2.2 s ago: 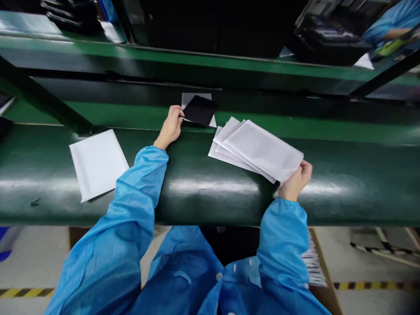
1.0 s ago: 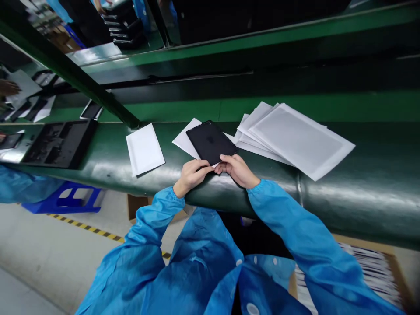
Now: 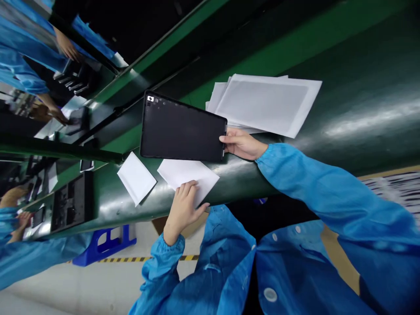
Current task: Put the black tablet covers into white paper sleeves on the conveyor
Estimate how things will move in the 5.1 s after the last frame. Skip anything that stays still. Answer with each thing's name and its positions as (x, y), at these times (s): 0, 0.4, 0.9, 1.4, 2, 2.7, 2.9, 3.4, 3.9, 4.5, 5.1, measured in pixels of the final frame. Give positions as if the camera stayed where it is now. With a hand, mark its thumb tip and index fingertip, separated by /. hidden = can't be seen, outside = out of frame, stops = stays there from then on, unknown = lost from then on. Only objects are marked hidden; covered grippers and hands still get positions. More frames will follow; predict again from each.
black tablet cover: (184, 130) (183, 138) (189, 143) (206, 134) (207, 139) (207, 148) (207, 149) (216, 165) hidden hidden hidden
white paper sleeve: (188, 175) (193, 180) (172, 179) (159, 163) (160, 163) (174, 146) (175, 147) (186, 152) (196, 146) (200, 138) (203, 136)
left hand: (205, 201)/(200, 190) (207, 198)/(208, 202) (189, 181)/(188, 185) (181, 148)/(177, 148) (178, 146)/(175, 148) (196, 146)/(196, 147) (196, 146)/(196, 147) (212, 148)/(213, 148) (178, 146)/(171, 143) (173, 155)/(168, 148) (174, 153)/(171, 160)
right hand: (215, 140)/(217, 137) (216, 144)/(218, 139) (215, 143)/(213, 139) (222, 133)/(219, 127) (218, 136)/(217, 130) (210, 147)/(207, 141) (209, 151)/(208, 145) (208, 156)/(215, 155) (209, 145)/(215, 149) (217, 130)/(220, 139) (217, 131)/(218, 134)

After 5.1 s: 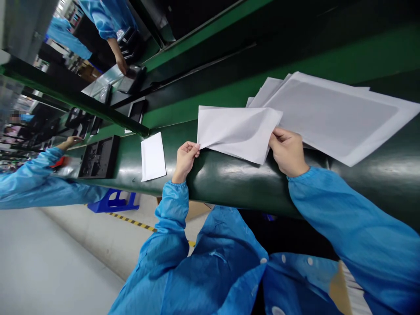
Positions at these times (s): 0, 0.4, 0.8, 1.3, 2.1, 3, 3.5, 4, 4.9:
white paper sleeve: (237, 132) (235, 133) (240, 129) (239, 133) (234, 134) (230, 138) (250, 146) (364, 102) (327, 91)
stack of sleeved tablet covers: (333, 116) (333, 116) (333, 116) (333, 116) (333, 116) (333, 116) (333, 116) (315, 132) (324, 104)
left hand: (201, 142)/(194, 148) (194, 140)/(191, 148) (193, 138)/(191, 142) (202, 144)/(197, 143) (193, 138)/(190, 145) (195, 141)/(197, 144) (205, 142)/(206, 144) (253, 102)/(249, 97) (264, 112)/(248, 86)
right hand: (258, 131)/(255, 135) (257, 131)/(254, 134) (266, 125)/(261, 130) (260, 130)/(258, 133) (259, 132)/(253, 131) (250, 138)/(258, 145) (273, 149)/(274, 155) (404, 99)/(399, 120) (314, 115)/(394, 74)

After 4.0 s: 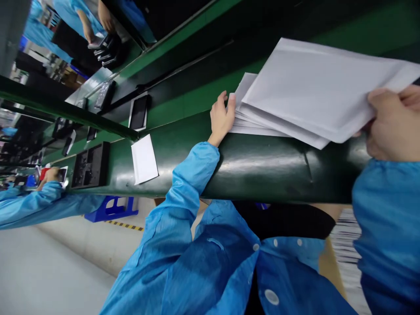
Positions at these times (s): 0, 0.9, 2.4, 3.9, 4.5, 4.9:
white paper sleeve: (325, 89) (302, 80) (261, 98) (353, 84) (354, 88) (354, 88)
stack of sleeved tablet covers: (289, 121) (297, 94) (278, 102) (351, 91) stops
black tablet cover: (139, 112) (139, 112) (139, 112) (158, 104) (177, 118) (202, 136)
white paper sleeve: (131, 114) (131, 114) (131, 114) (150, 102) (165, 123) (183, 137)
left hand: (234, 98)/(230, 92) (244, 106)/(226, 83) (227, 121)/(228, 105) (159, 123)/(161, 119) (187, 130)/(191, 129) (210, 159)/(214, 151)
right hand: (359, 85)/(357, 103) (289, 105)/(352, 62) (295, 108)/(306, 99) (312, 129)/(341, 121) (238, 139)/(243, 131) (219, 144)/(221, 131)

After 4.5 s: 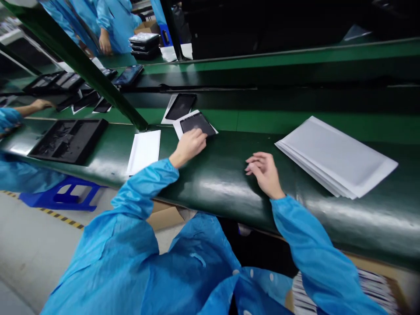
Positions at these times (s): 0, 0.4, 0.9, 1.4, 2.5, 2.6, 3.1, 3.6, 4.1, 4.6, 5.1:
black tablet cover: (198, 126) (218, 150) (222, 151) (228, 151) (236, 145) (239, 145) (232, 151) (229, 158) (233, 162) hidden hidden
white paper sleeve: (181, 126) (198, 144) (200, 151) (207, 164) (184, 157) (183, 157) (182, 155) (200, 147) (216, 150) (224, 147) (239, 132)
left hand: (202, 140)/(204, 140) (217, 172)/(224, 166) (200, 176)/(212, 166) (217, 180)/(217, 184) (205, 157)/(203, 161) (204, 153)/(203, 158) (204, 153)/(202, 156) (218, 153)/(215, 159) (237, 158)/(227, 163) (240, 172)/(236, 161) (208, 143)/(220, 134)
right hand: (250, 163)/(254, 158) (232, 162)/(234, 152) (241, 157)/(243, 149) (243, 156)/(245, 146) (262, 144)/(257, 140) (264, 144)/(260, 140) (253, 150)/(254, 146) (239, 161)/(238, 151) (234, 168)/(228, 154) (233, 162)/(237, 154) (262, 138)/(264, 143)

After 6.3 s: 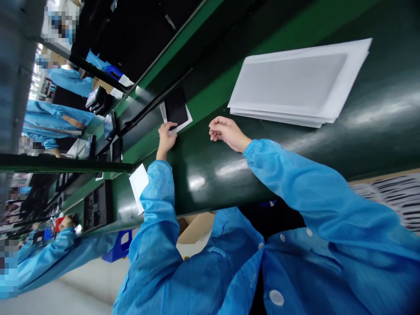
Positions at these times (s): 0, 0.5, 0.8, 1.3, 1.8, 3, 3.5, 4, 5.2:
black tablet cover: (176, 107) (177, 106) (179, 105) (188, 137) (185, 141) (183, 143) (186, 152) (176, 153) (185, 162)
white paper sleeve: (181, 124) (184, 123) (184, 120) (175, 145) (171, 150) (166, 158) (165, 159) (157, 168) (165, 158)
left hand: (174, 134)/(177, 125) (177, 132)/(181, 126) (178, 127)/(184, 123) (194, 157)/(197, 155) (201, 159)/(201, 161) (187, 162)/(185, 168) (192, 164)/(189, 165) (174, 154)/(174, 164) (188, 157)/(187, 165)
right hand: (209, 129)/(212, 127) (208, 129)/(211, 128) (209, 129)/(212, 128) (204, 136)/(208, 128) (209, 144)/(205, 129) (220, 116)/(220, 110) (221, 120)/(219, 116) (220, 119)/(220, 118) (198, 148)/(201, 136)

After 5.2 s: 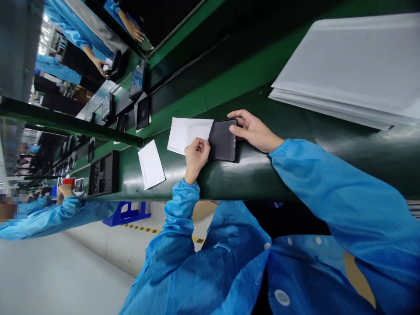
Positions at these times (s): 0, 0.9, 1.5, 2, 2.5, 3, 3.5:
stack of sleeved tablet covers: (351, 73) (351, 73) (351, 73) (351, 73) (375, 52) outside outside
white paper sleeve: (188, 134) (214, 148) (223, 133) (375, 41) (350, 51) outside outside
left hand: (207, 140)/(204, 148) (232, 136)/(223, 145) (202, 134)/(190, 128) (315, 34)/(295, 2) (310, 63)/(289, 64) outside outside
right hand: (226, 130)/(227, 118) (220, 140)/(224, 130) (246, 109)/(253, 106) outside (392, 66)/outside outside outside

